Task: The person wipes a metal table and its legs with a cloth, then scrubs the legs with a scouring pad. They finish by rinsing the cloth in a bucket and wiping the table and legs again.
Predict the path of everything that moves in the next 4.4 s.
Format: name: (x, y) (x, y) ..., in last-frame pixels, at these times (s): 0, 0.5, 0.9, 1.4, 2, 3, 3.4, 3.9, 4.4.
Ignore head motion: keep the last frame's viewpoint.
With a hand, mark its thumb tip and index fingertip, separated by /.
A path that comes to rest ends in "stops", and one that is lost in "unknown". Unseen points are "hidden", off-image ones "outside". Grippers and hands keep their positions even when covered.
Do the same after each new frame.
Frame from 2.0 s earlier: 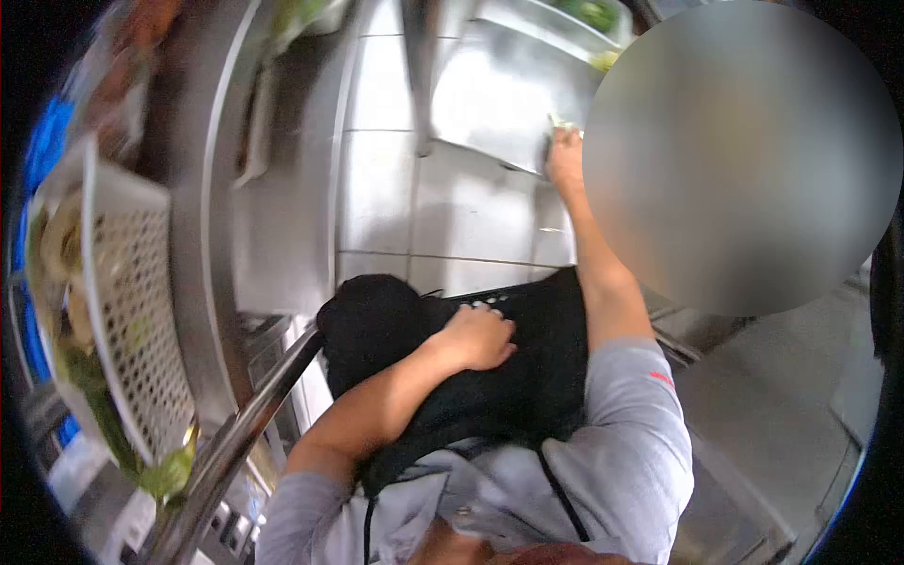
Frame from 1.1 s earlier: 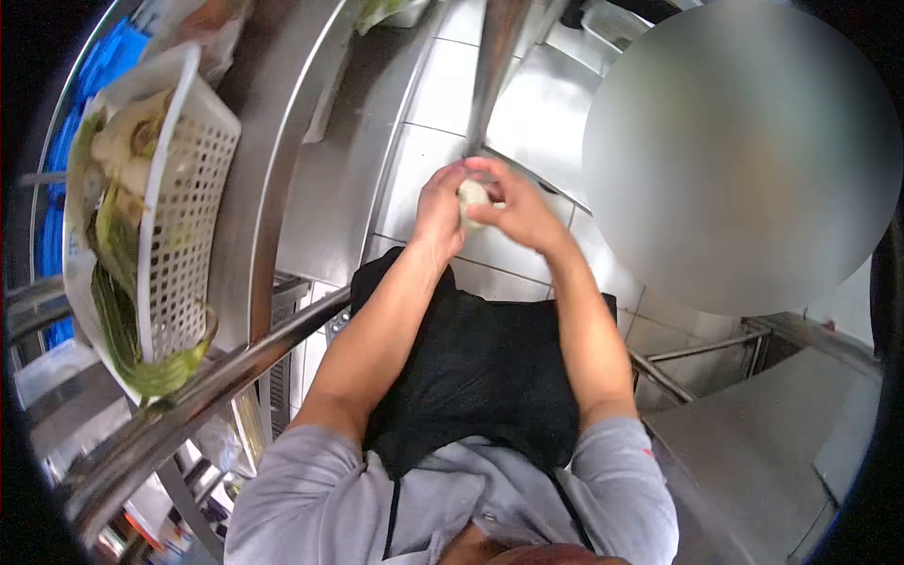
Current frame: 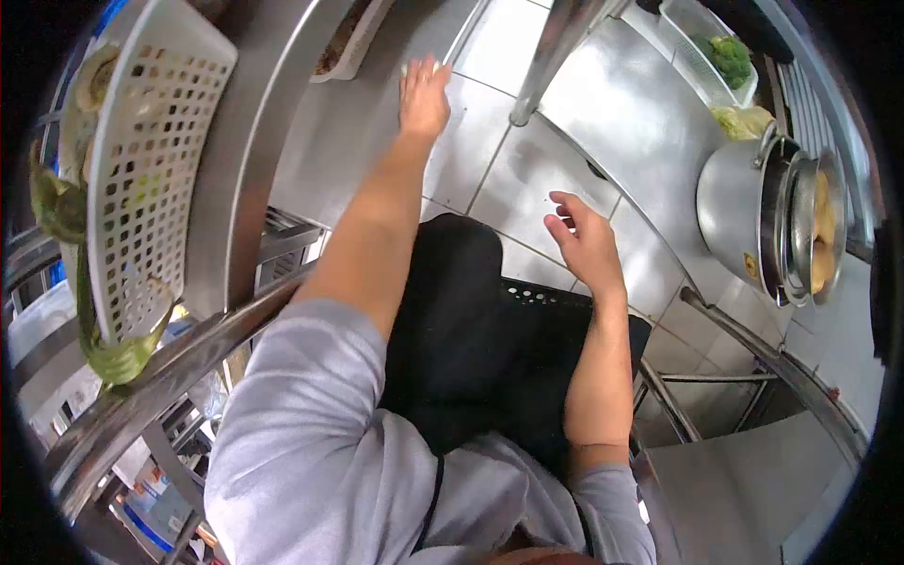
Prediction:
pale yellow cloth: (421, 71) (471, 117) (632, 147) (702, 285) (717, 282) (720, 334) (735, 328) (717, 287) (686, 247)
left hand: (438, 83)/(442, 63) (477, 121)/(479, 112) (598, 181)/(587, 162) (600, 202)/(598, 193) (598, 209)/(600, 205) (591, 157)/(583, 131) (602, 32)/(561, 18) (593, 24)/(574, 23) (605, 23)/outside
right hand: (551, 218)/(555, 199) (561, 168)/(560, 145) (605, 137)/(623, 117) (689, 284)/(707, 270) (716, 282)/(721, 284) (727, 329)/(725, 339) (723, 322)/(736, 321) (718, 292)/(722, 290) (683, 250)/(687, 247)

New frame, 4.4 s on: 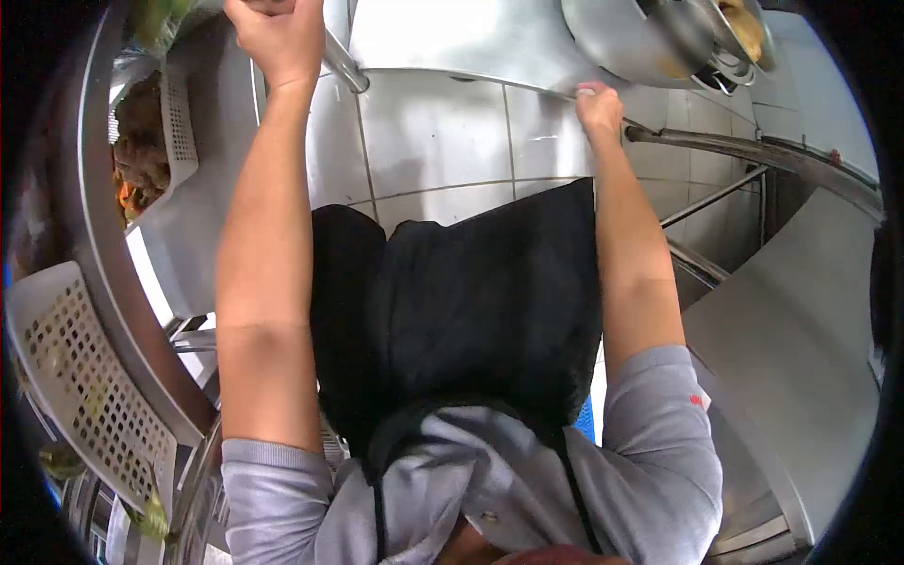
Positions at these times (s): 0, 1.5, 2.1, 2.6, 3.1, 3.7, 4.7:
pale yellow cloth: (585, 93) (676, 148) (664, 161) (661, 157) (626, 170) (578, 270) (690, 172)
small steel table with lower shelf: (494, 35) (490, 18) (464, 25) (497, 30) (520, 47) (514, 54) (520, 28)
metal pot stacked with bowls and a colander of potatoes: (671, 40) (672, 14) (660, 18) (681, 34) (667, 46) (673, 49) (709, 40)
right hand: (583, 97)/(587, 92) (710, 153)/(711, 159) (704, 173)/(703, 174) (693, 159)/(698, 168) (656, 161)/(680, 174) (563, 231)/(565, 203) (719, 175)/(744, 204)

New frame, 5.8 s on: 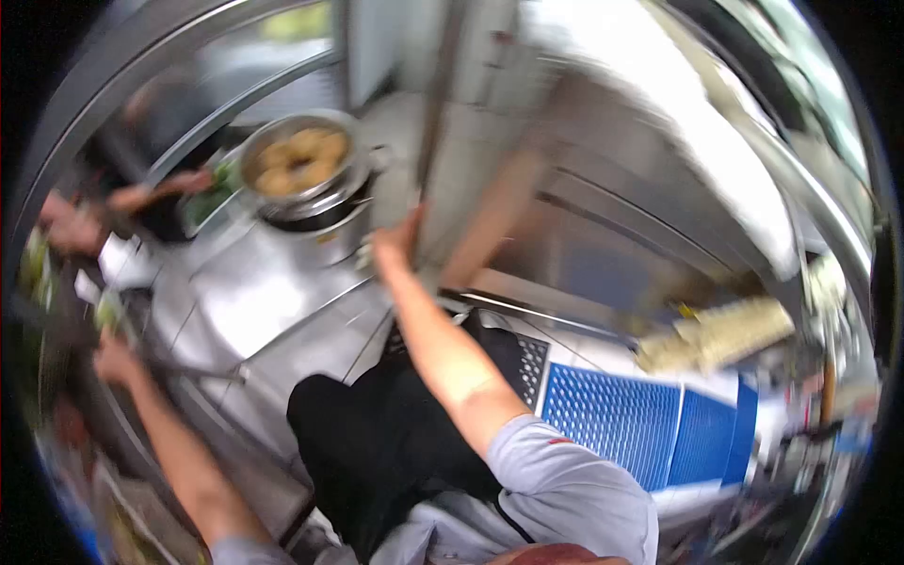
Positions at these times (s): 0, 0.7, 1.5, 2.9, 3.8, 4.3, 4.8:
pale yellow cloth: (367, 254) (331, 213) (215, 63) (198, 76) (159, 120) (287, 189) (388, 237)
small steel table with lower shelf: (280, 280) (271, 289) (223, 307) (224, 313) (217, 308) (283, 273) (253, 292)
metal pot stacked with bowls and a colander of potatoes: (307, 186) (288, 205) (256, 223) (255, 226) (248, 227) (320, 187) (290, 210)
left hand: (109, 325)/(110, 350) (114, 330)/(108, 346) (261, 338)/(267, 336) (259, 334)/(270, 333) (253, 329)/(263, 328) (253, 334)/(264, 338) (119, 315)/(100, 344)
right hand: (383, 231)/(424, 204) (205, 96)/(198, 68) (128, 61)/(142, 21) (128, 61)/(145, 31) (95, 103)/(110, 80) (277, 141)/(275, 108) (397, 216)/(425, 199)

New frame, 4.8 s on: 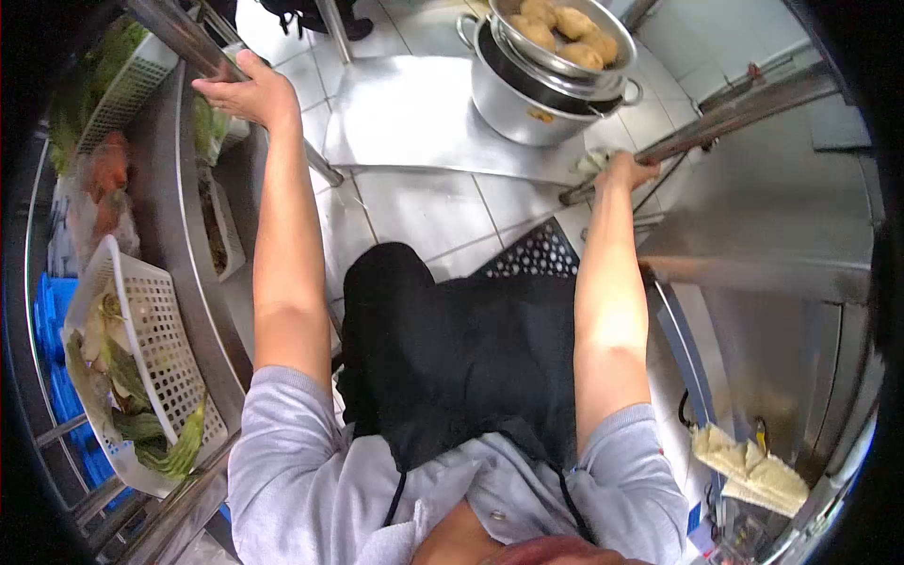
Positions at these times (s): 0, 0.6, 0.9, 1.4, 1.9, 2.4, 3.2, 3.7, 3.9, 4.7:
pale yellow cloth: (596, 164) (582, 169) (583, 170) (582, 168) (491, 153) (385, 105) (286, 137) (183, 84) (180, 44) (377, 73)
small steel table with lower shelf: (445, 120) (428, 91) (432, 94) (444, 101) (417, 104) (424, 104) (432, 109) (431, 96) (427, 87) (444, 91)
metal pot stacked with bowls and a colander of potatoes: (548, 71) (535, 37) (537, 38) (549, 44) (533, 44) (532, 49) (534, 52) (544, 34) (544, 31) (513, 30)
left hand: (248, 59)/(198, 85) (231, 45)/(198, 63) (233, 47)/(204, 63) (240, 60)/(200, 66) (241, 64)/(213, 65) (381, 111)/(388, 98) (308, 139)/(307, 135) (179, 54)/(159, 59) (197, 29)/(160, 39) (322, 58)/(332, 50)
right hand: (621, 155)/(651, 161) (611, 152)/(638, 149) (605, 154)/(633, 149) (603, 149)/(634, 147) (518, 131)/(510, 125) (475, 121)/(460, 117) (606, 143)/(651, 152) (626, 132)/(642, 140) (630, 127)/(641, 135) (572, 117)/(588, 118)

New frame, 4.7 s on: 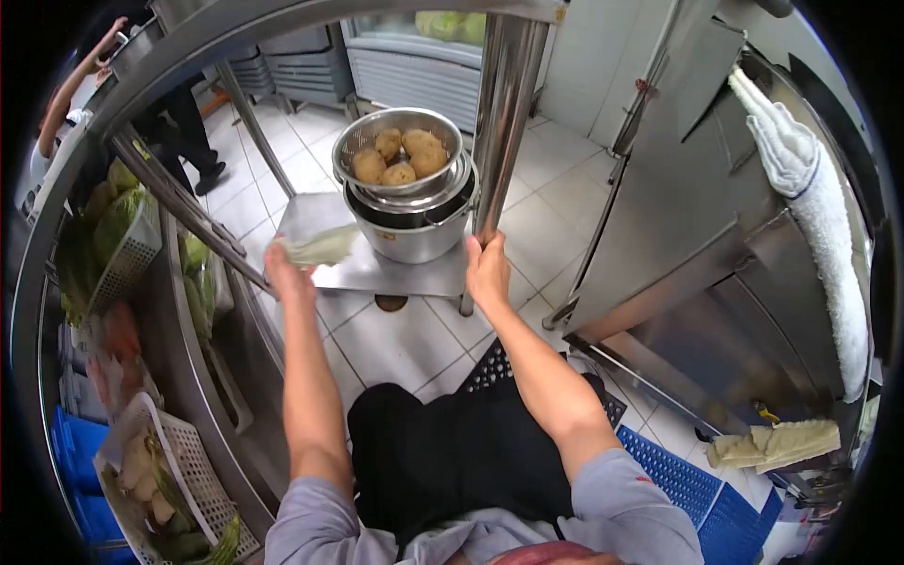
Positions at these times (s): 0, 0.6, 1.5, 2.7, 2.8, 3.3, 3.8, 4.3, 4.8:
pale yellow cloth: (319, 249) (431, 343) (400, 358) (322, 384) (297, 367) (457, 350) (489, 364) (397, 417) (463, 472)
small steel table with lower shelf: (370, 254) (350, 262) (341, 278) (326, 317) (331, 327) (351, 322) (372, 323) (366, 315) (366, 315)
metal pot stacked with bowls and a colander of potatoes: (405, 184) (395, 197) (378, 225) (304, 250) (303, 249) (330, 265) (339, 294) (358, 274) (358, 274)
steel bowl of soapy water: hidden hidden (558, 371) (558, 371) (558, 371) (558, 371) (558, 371) (558, 371) (568, 390)
left hand: (275, 245)/(281, 236) (436, 320)/(418, 301) (395, 326)/(381, 313) (320, 378)/(293, 366) (308, 369)/(277, 355) (251, 296)/(237, 311) (259, 297)/(225, 299) (384, 413)/(385, 397) (475, 476)/(464, 478)
right hand: (472, 240)/(488, 233) (461, 239)/(471, 239) (366, 298)/(379, 289) (293, 356)/(287, 324) (306, 363)/(297, 332) (440, 356)/(441, 346) (476, 352)/(474, 347) (449, 351)/(428, 358) (533, 402)/(541, 386)

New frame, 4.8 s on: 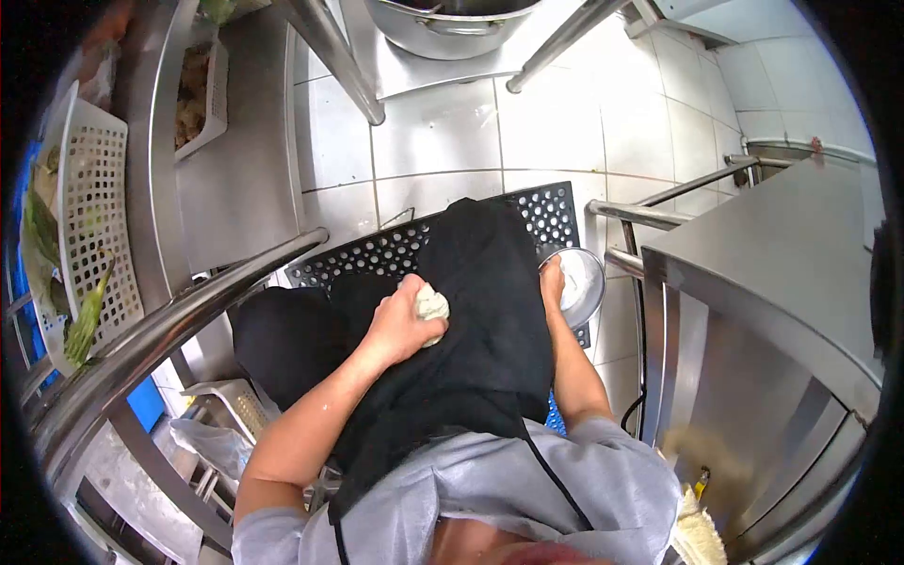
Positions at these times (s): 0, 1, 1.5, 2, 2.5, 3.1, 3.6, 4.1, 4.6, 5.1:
pale yellow cloth: (429, 307) (313, 496) (312, 492) (431, 315) (379, 278) (387, 83) outside outside (375, 163) (217, 213)
metal pot stacked with bowls and a colander of potatoes: (452, 21) (452, 21) (452, 21) (452, 21) (452, 21) outside outside outside stops
steel bowl of soapy water: (572, 287) (536, 152) (560, 140) stops
grey-blue scouring pad: hidden (571, 153) (571, 153) (563, 140) (536, 113) (555, 142) (583, 113) (599, 104) (586, 146) (377, 126)
left hand: (441, 321)/(426, 314) (326, 496)/(320, 494) (309, 506)/(290, 457) (407, 327)/(418, 290) (366, 292)/(365, 264) (480, 50)/(487, 27) outside outside (341, 88)/(389, 84) (171, 195)/(192, 152)
right hand: (531, 269)/(549, 260) (497, 166)/(497, 148) (535, 144)/(541, 146) (536, 154)/(558, 139) (536, 136)/(542, 127) (535, 153)/(544, 153) (550, 155)/(556, 153) (565, 142)/(568, 133) (564, 138)/(559, 129) (431, 103)/(432, 76)

